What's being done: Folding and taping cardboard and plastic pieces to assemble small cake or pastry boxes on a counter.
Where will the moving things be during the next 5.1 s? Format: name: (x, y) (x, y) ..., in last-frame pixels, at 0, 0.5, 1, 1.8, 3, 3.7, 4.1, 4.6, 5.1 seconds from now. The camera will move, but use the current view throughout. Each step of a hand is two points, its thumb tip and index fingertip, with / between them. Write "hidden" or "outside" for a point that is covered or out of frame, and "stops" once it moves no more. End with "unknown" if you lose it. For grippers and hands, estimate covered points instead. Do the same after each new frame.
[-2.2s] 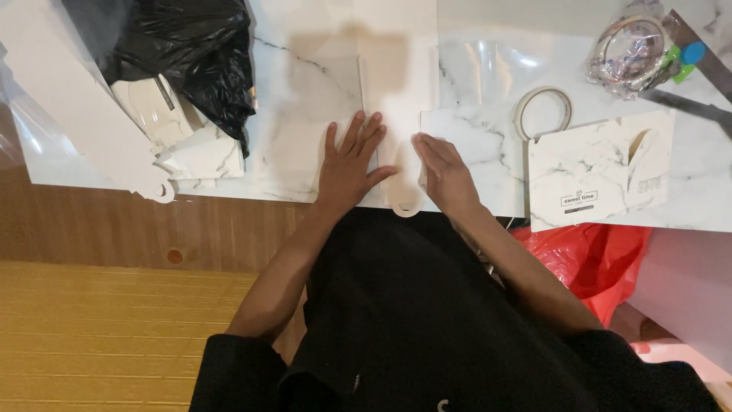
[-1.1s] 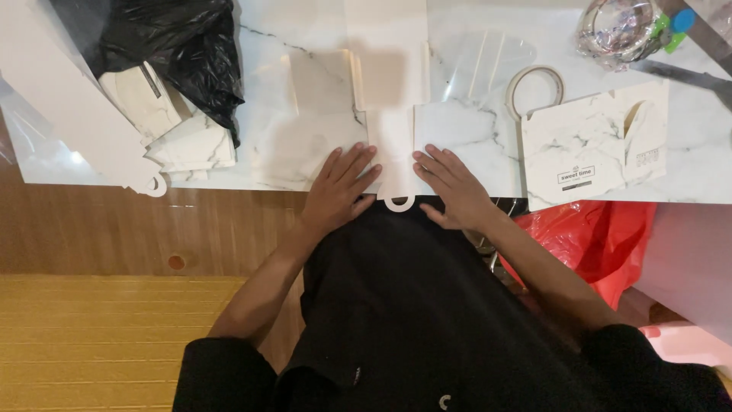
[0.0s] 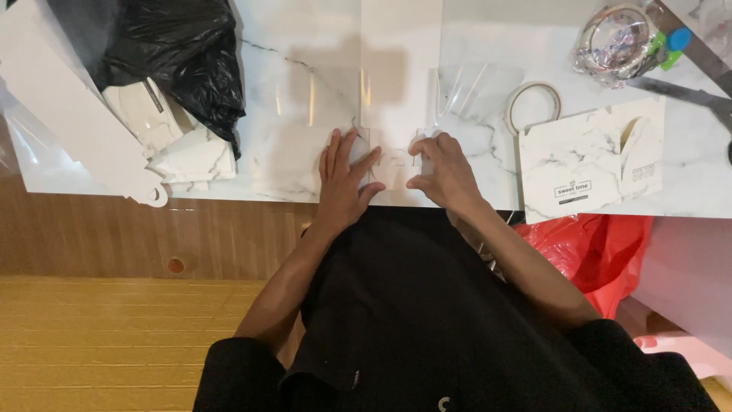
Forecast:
white cardboard cake box with clear plastic sides: (400, 80) (394, 78) (390, 85) (388, 70) (477, 71) (409, 77) (400, 69) (394, 78) (399, 79)
left hand: (388, 184)/(379, 150) (386, 175)/(386, 168) (389, 196)/(383, 168) (341, 143)/(323, 105) (231, 117)/(228, 73) (411, 161)/(413, 159) (394, 142)/(400, 166) (405, 161)/(396, 184) (402, 166)/(392, 185)
right hand: (405, 187)/(414, 153) (409, 169)/(406, 169) (407, 178)/(402, 163) (544, 101)/(523, 95) (599, 123)/(602, 114) (445, 188)/(423, 178) (481, 159)/(484, 153) (439, 136)/(451, 128) (439, 140)/(450, 131)

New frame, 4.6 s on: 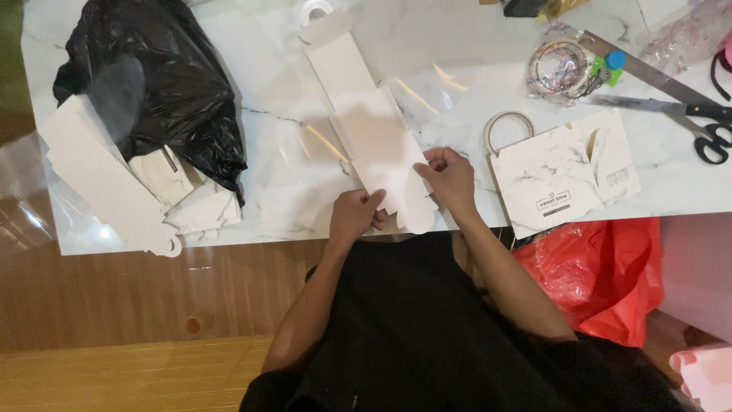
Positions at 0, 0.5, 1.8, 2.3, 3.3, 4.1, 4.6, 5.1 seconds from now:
white cardboard cake box with clear plastic sides: (368, 124) (372, 124) (372, 128) (384, 134) (379, 135) (374, 141) (375, 148) (377, 146)
left hand: (385, 194)/(380, 215) (383, 198)/(377, 217) (370, 203)/(359, 201) (372, 193)/(354, 177) (367, 197)/(372, 183) (374, 219)/(383, 215) (385, 244)/(379, 224) (383, 232)/(377, 224)
right hand: (415, 169)/(426, 160) (415, 172)/(424, 163) (409, 168)/(412, 164) (420, 172)/(421, 170) (404, 207)/(406, 179) (414, 198)/(400, 180) (431, 239)/(415, 209) (413, 226)/(416, 219)

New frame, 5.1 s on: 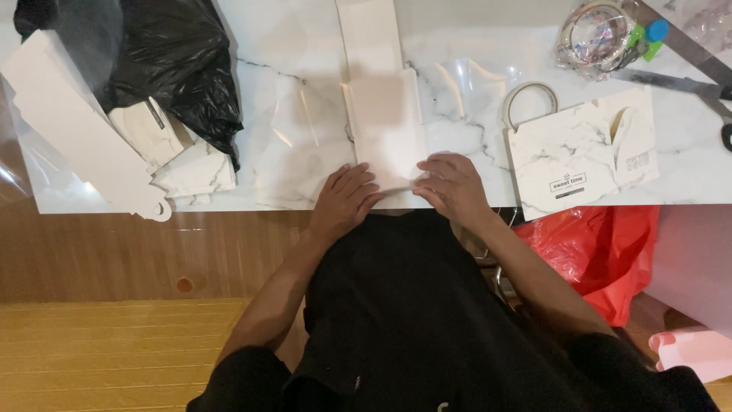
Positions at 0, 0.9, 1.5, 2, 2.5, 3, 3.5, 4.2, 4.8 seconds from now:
white cardboard cake box with clear plastic sides: (382, 101) (381, 99) (382, 96) (368, 102) (384, 128) (384, 130) (394, 168) (392, 175) (390, 187)
left hand: (383, 194)/(377, 185) (390, 169)/(389, 152) (384, 181)/(392, 167) (344, 180)/(320, 146) (368, 198)/(349, 185) (375, 185)/(346, 151) (393, 214)/(387, 167) (378, 214)/(354, 173) (375, 206)/(355, 162)
right hand: (414, 191)/(418, 184) (407, 170)/(407, 156) (408, 177)/(404, 155) (403, 173)/(404, 170) (461, 76)/(453, 63) (410, 85)/(406, 68) (404, 151)/(399, 138) (407, 191)/(404, 162) (401, 201)/(399, 175)

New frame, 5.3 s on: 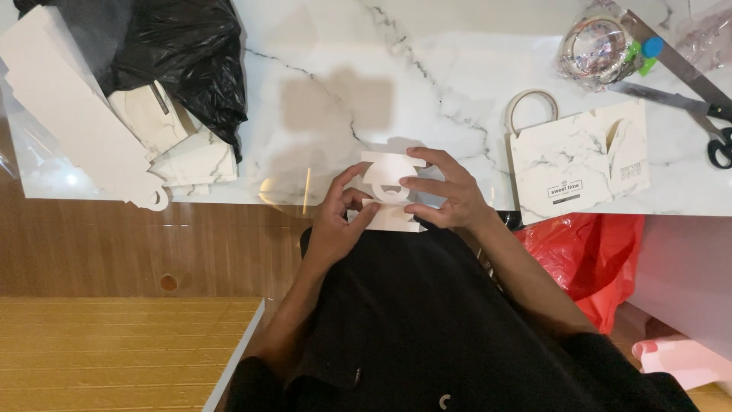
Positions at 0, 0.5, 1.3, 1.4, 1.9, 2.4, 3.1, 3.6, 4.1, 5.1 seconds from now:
white cardboard cake box with clear plastic sides: (389, 191) (387, 184) (383, 184) (384, 185) (383, 189) (370, 154) (377, 179) stops
left hand: (376, 208)/(359, 166) (371, 199)/(356, 167) (373, 196)/(355, 167) (373, 195)/(356, 166) (391, 196)/(386, 188) (362, 168)/(361, 163) (377, 189)/(371, 188) (372, 184)/(367, 183) (373, 179)/(367, 179) (375, 177)/(370, 175)
right hand: (402, 208)/(402, 185) (403, 204)/(404, 170) (397, 195)/(399, 186) (395, 197)/(400, 189) (396, 197)/(399, 190) (432, 226)/(431, 227) (457, 165)/(493, 136) (463, 158)/(481, 146) (458, 160)/(442, 143) (416, 178)/(403, 160)

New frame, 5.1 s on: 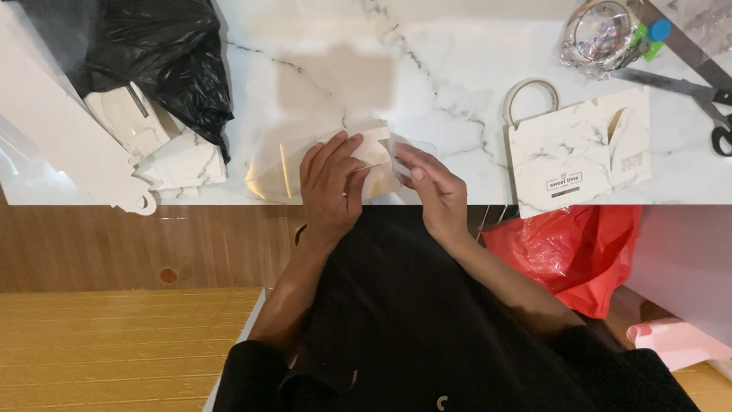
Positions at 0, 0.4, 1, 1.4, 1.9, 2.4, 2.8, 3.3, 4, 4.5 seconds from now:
left hand: (370, 167)/(365, 164) (372, 165)/(366, 162) (371, 165)/(370, 160) (367, 165)/(365, 156) (358, 162)/(361, 152) (259, 179)/(211, 175) (293, 180)/(254, 170) (261, 191)/(257, 198) (345, 180)/(336, 147) (342, 181)/(329, 143)
right hand: (413, 167)/(399, 148) (404, 172)/(391, 150) (377, 173)/(376, 155) (373, 161)/(374, 159) (375, 158)/(378, 151) (379, 151)/(375, 148) (379, 157)/(379, 156) (403, 155)/(402, 153) (395, 157)/(393, 156) (387, 159)/(387, 160)

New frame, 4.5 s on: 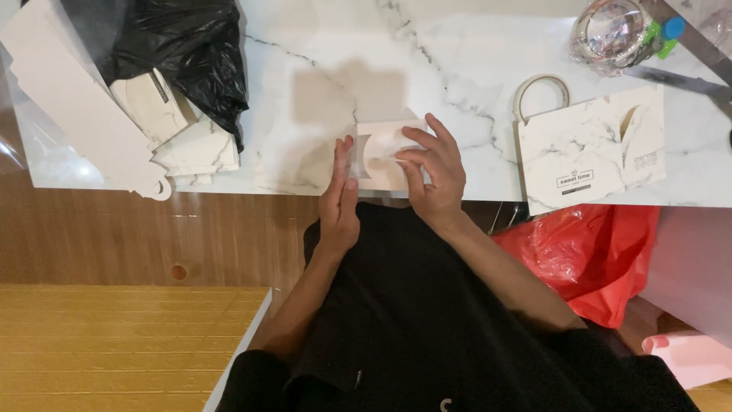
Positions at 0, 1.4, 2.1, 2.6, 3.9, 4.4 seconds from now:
left hand: (352, 178)/(340, 140) (380, 171)/(375, 141) (389, 160)/(388, 157) (388, 164)/(390, 160) (408, 207)/(397, 138) (381, 164)/(378, 162)
right hand: (397, 156)/(398, 157) (393, 154)/(391, 153) (401, 156)/(405, 155) (410, 152)/(415, 159) (401, 202)/(426, 111) (394, 163)/(396, 158)

